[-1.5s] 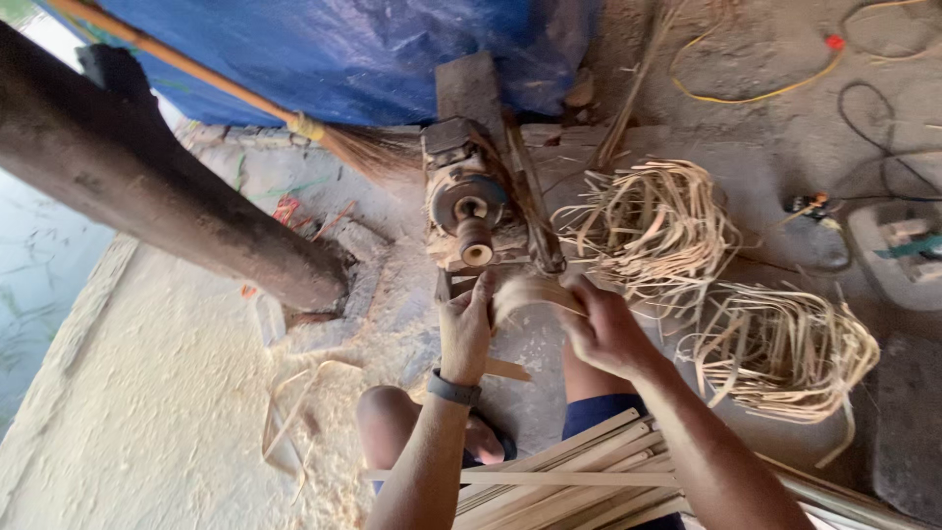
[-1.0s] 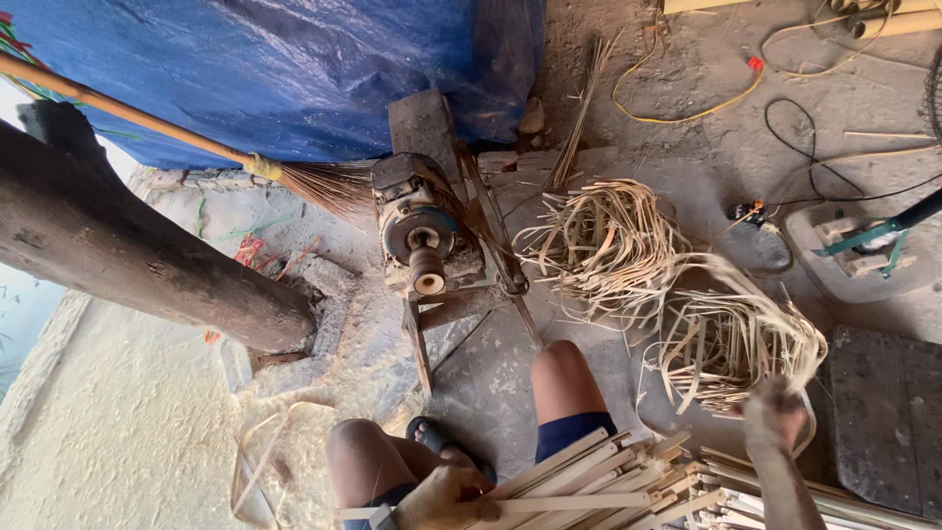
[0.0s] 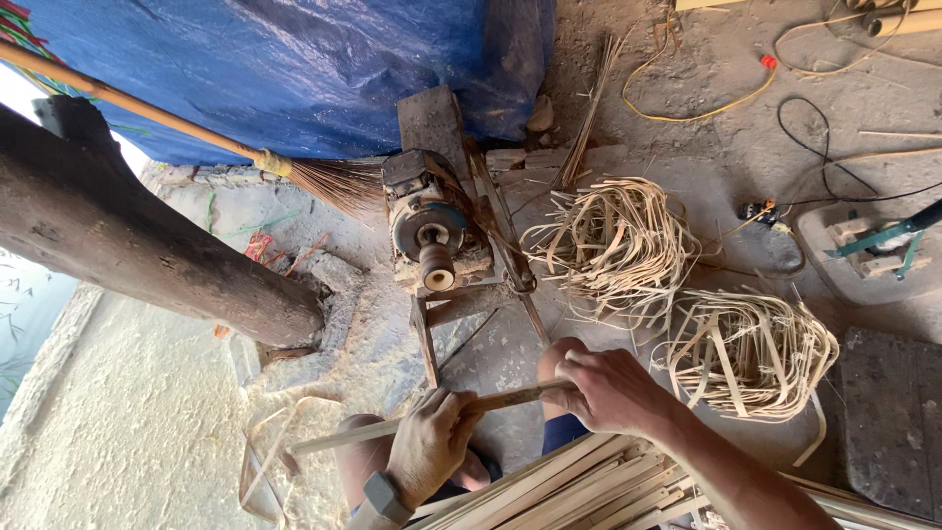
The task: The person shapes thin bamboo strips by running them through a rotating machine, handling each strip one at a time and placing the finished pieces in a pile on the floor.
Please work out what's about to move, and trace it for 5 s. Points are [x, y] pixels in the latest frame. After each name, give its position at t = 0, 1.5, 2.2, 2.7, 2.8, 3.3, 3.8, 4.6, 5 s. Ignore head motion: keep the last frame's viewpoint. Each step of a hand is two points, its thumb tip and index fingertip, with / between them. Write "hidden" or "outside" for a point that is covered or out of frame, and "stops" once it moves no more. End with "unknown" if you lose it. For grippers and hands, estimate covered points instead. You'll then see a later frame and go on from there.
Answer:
thin bamboo strips: [434, 417] [384, 353] [343, 273] [350, 270] [352, 273] [363, 280] [379, 283] [417, 291] [433, 302]
left hand: [477, 414]/[470, 403] [424, 368]/[421, 343] [384, 244]/[373, 269] [391, 237]/[381, 264] [391, 238]/[382, 265] [397, 239]/[384, 268] [402, 243]/[393, 276] [415, 265]/[426, 300] [429, 295]/[442, 304]
right hand: [554, 401]/[574, 388] [510, 304]/[522, 307] [473, 242]/[485, 255] [483, 246]/[490, 270] [486, 251]/[491, 266] [474, 268]/[461, 289] [475, 275]/[454, 285] [480, 271]/[469, 277] [482, 271]/[471, 301]

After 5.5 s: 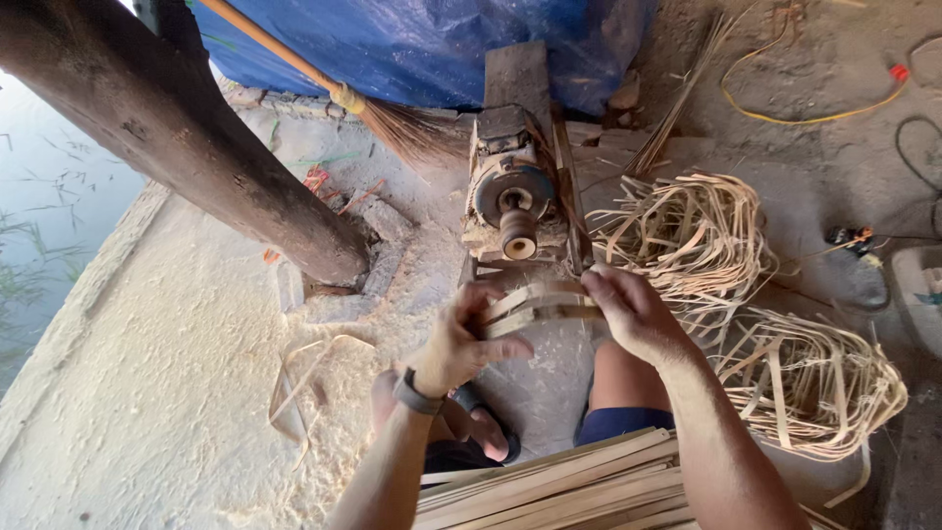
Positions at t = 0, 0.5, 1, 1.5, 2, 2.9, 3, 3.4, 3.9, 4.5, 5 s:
thin bamboo strips: [508, 306] [540, 230] [439, 291] [481, 256] [475, 227] [496, 233] [499, 234] [509, 244] [516, 277] [553, 265] [569, 246]
left hand: [517, 348]/[502, 301] [343, 327]/[272, 288] [416, 266]/[425, 255] [500, 234]/[484, 242] [468, 205]/[459, 222] [483, 214]/[480, 237] [485, 220]/[486, 245] [501, 242]/[515, 261] [504, 277]/[522, 302] [441, 303]/[464, 315] [471, 295]/[492, 307]
right hand: [595, 275]/[597, 307] [676, 287]/[654, 314] [550, 308]/[564, 261] [589, 252]/[592, 271] [562, 216]/[574, 247] [563, 226]/[537, 240] [565, 226]/[539, 242] [565, 227]/[542, 251] [580, 268]/[570, 308] [664, 299]/[633, 310] [681, 289]/[704, 251]

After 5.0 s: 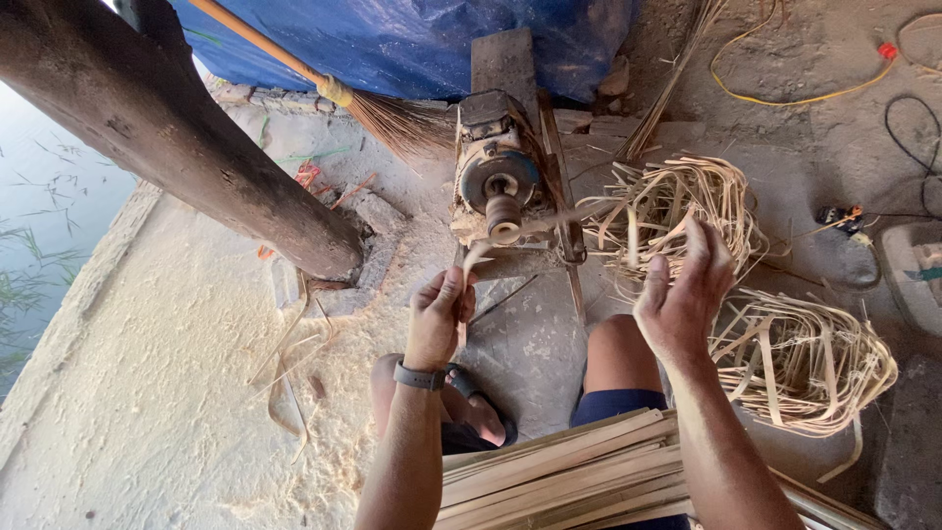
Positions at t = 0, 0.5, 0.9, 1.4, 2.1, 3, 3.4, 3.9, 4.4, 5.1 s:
thin bamboo strips: [548, 222] [508, 214] [530, 215] [567, 236] [828, 344] hidden hidden hidden hidden hidden
thin bamboo strips: hidden hidden hidden hidden hidden [528, 376] [534, 355] [506, 334] [467, 293] [431, 205]
left hand: [455, 271]/[476, 283] [463, 197]/[471, 228] [487, 204]/[506, 226] [453, 229]/[474, 253] [523, 463]/[525, 438] [538, 391]/[529, 374] [515, 370]/[515, 364] [507, 351]/[501, 337] [472, 312]/[467, 297] [451, 178]/[433, 206]
right hand: [652, 257]/[673, 221] [547, 220]/[542, 232] [554, 220]/[535, 233] [628, 248]/[621, 244] [840, 349]/[833, 358] [615, 351]/[614, 352] [643, 326]/[644, 324] [610, 315]/[620, 311] [590, 270]/[600, 270] [543, 187]/[551, 216]

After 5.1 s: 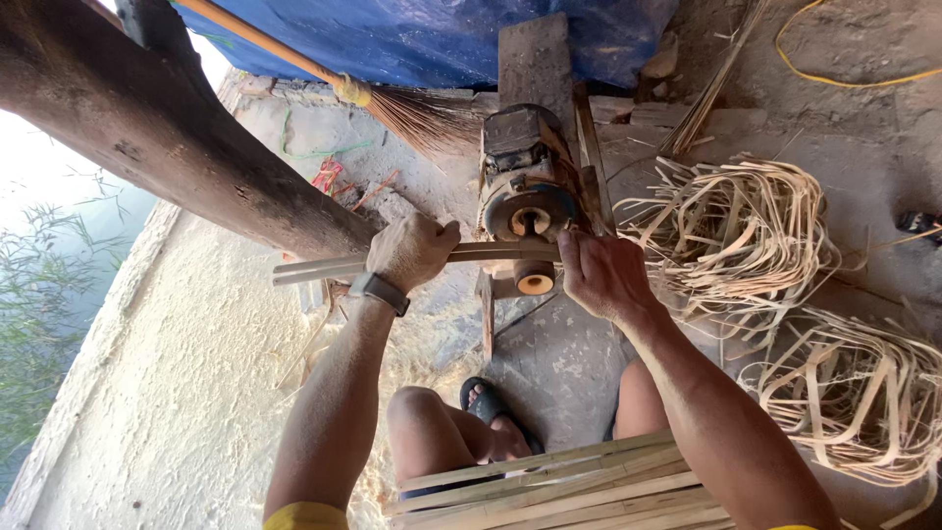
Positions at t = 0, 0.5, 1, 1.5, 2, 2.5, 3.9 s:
thin bamboo strips: [434, 256] [438, 260] [453, 271] [496, 280] [514, 301] [428, 320] [472, 259]
left hand: [457, 226]/[438, 254] [466, 226]/[447, 255] [479, 230]/[466, 264] [494, 248]/[502, 288] [510, 298]/[526, 312] [422, 295]/[440, 334] [481, 234]/[455, 259]
right hand: [566, 236]/[575, 265] [572, 242]/[569, 276] [557, 260]/[532, 273] [573, 260]/[559, 263] [570, 279]/[553, 315] [548, 376]/[561, 328] [581, 246]/[597, 273]

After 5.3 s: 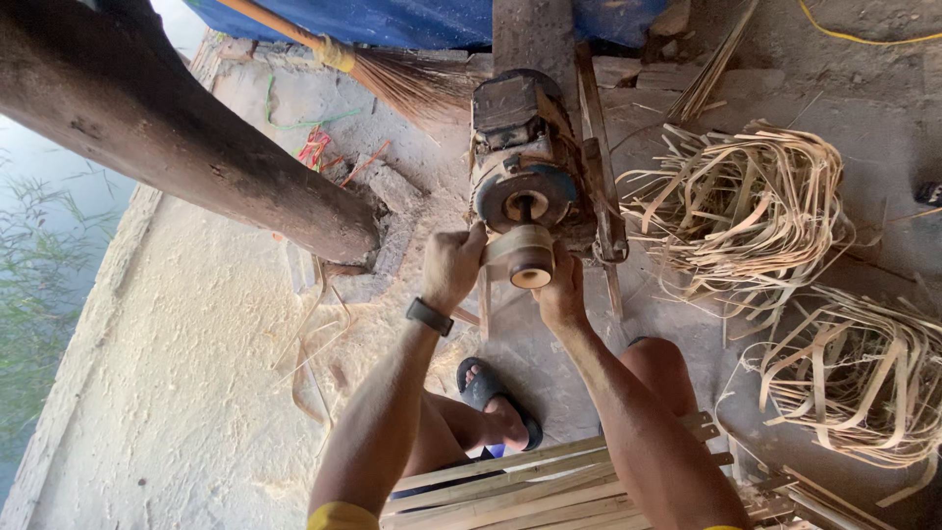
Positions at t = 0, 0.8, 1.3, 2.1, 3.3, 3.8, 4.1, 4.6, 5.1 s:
thin bamboo strips: [493, 250] [521, 297] [642, 338] hidden hidden hidden hidden hidden hidden
thin bamboo strips: hidden hidden hidden [536, 450] [486, 415] [438, 294] [425, 260] [432, 257] [474, 266]
left hand: [480, 221]/[480, 254] [513, 302]/[523, 331] [545, 376]/[537, 350] [528, 454]/[530, 455] [530, 429]/[525, 406] [486, 254]/[463, 288] [464, 223]/[445, 244] [472, 217]/[451, 244] [488, 226]/[485, 260]
right hand: [556, 242]/[531, 263] [584, 284]/[565, 332] [734, 382]/[722, 369] [824, 425]/[834, 405] [632, 394]/[645, 389] [603, 271]/[615, 282] [584, 236]/[594, 256] [576, 253]/[572, 252] [563, 261]/[550, 259]

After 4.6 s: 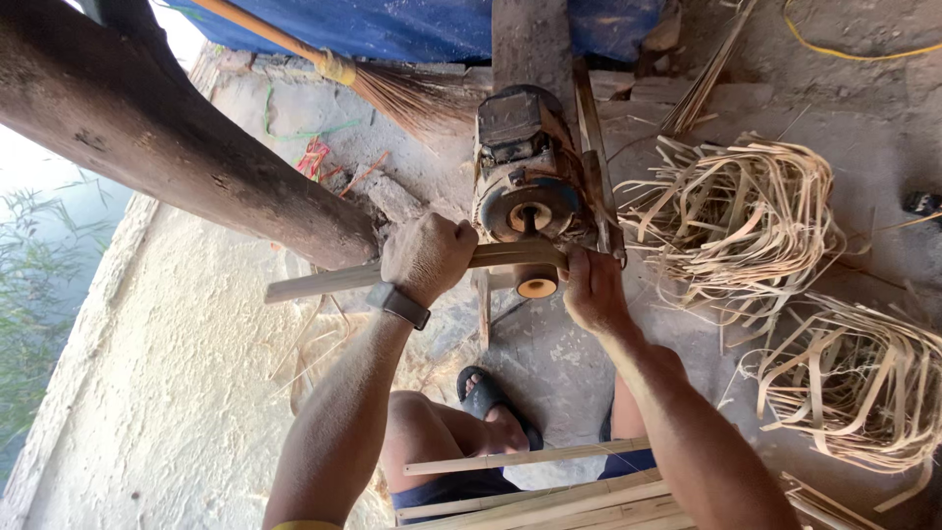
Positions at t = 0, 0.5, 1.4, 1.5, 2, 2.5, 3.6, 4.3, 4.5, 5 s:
thin bamboo strips: [427, 264] [468, 273] [528, 304] [528, 312] [390, 321] [459, 329] [477, 262] [499, 267] [503, 270] [518, 285]
left hand: [467, 223]/[446, 251] [483, 233]/[480, 267] [513, 303]/[529, 315] [523, 333]/[533, 310] [376, 286]/[397, 318] [458, 297]/[439, 325] [469, 231]/[453, 249] [485, 236]/[484, 266] [488, 245]/[489, 274] [522, 299]/[523, 278]
right hand: [570, 260]/[566, 259] [557, 267]/[545, 266] [585, 294]/[575, 317] [582, 307]/[586, 309] [527, 390]/[531, 372] [552, 350]/[549, 351] [580, 247]/[584, 278] [561, 264]/[538, 285] [563, 259]/[547, 286] [569, 281]/[543, 295]

